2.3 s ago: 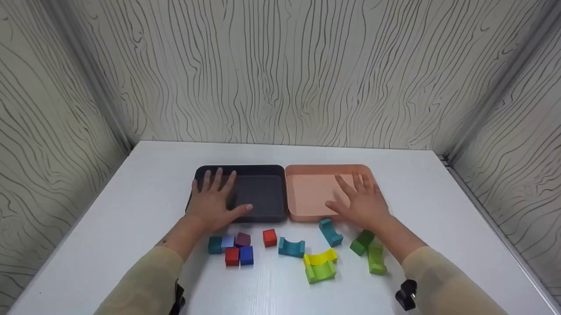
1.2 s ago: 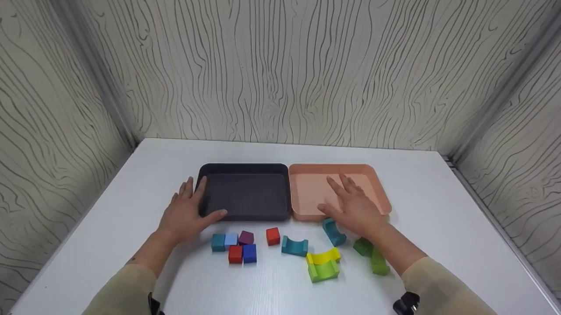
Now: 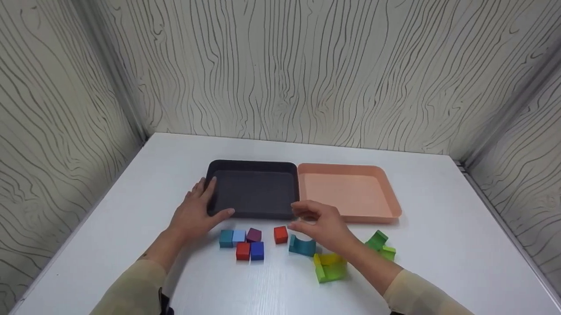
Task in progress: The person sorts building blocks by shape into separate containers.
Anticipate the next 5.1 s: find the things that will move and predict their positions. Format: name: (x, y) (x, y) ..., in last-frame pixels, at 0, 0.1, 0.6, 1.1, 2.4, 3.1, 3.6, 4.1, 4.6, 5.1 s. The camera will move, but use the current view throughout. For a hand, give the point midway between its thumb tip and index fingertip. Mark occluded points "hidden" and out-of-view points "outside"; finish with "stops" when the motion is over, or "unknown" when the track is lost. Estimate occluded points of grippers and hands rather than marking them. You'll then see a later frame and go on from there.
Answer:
red cube block: (280, 234) (280, 234) (280, 234) (280, 234) (279, 237) (275, 229) (266, 204) (251, 174) (239, 172) (233, 177)
right hand: (296, 222) (294, 225) (287, 236) (285, 241) (285, 240) (281, 232) (272, 206) (257, 178) (245, 176) (241, 180)

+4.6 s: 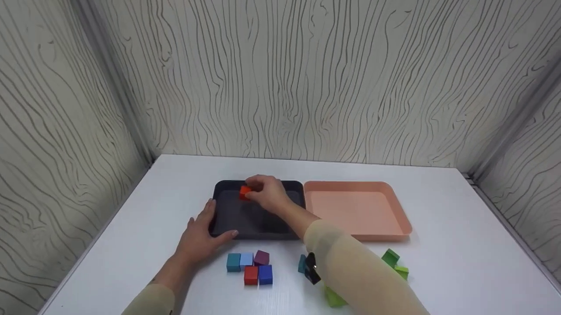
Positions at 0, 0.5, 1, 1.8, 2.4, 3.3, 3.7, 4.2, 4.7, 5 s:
right hand: (252, 196) (248, 200) (246, 201) (247, 199) (249, 194) (263, 195) (269, 204) (271, 221) (270, 242) (272, 254)

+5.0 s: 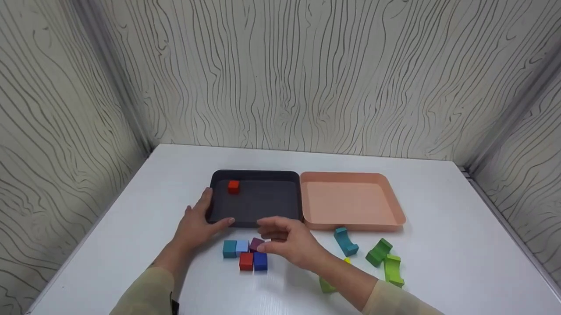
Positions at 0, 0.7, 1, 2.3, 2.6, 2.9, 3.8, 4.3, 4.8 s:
right hand: (265, 241) (268, 256) (269, 259) (266, 268) stops

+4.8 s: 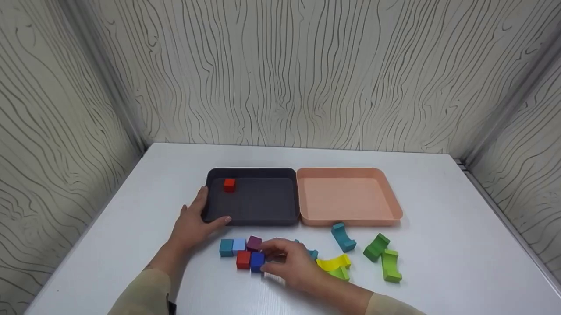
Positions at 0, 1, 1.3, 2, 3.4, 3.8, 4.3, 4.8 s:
dark blue cube block: (258, 262) (260, 259) (262, 254) (265, 228) (257, 181) (255, 179) (250, 177) (248, 177)
right hand: (266, 264) (268, 260) (271, 256) (274, 231) (267, 186) (265, 183) (261, 181) (259, 181)

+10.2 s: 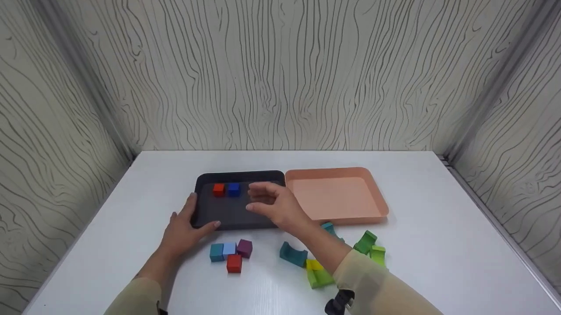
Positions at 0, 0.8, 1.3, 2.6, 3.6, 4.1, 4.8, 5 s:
purple cube block: (245, 249) (245, 249) (245, 249) (245, 248) (243, 248) (245, 243) (252, 214) (253, 203)
right hand: (255, 204) (252, 233) (252, 243) (251, 251) (250, 250) (252, 244) (259, 214) (261, 205)

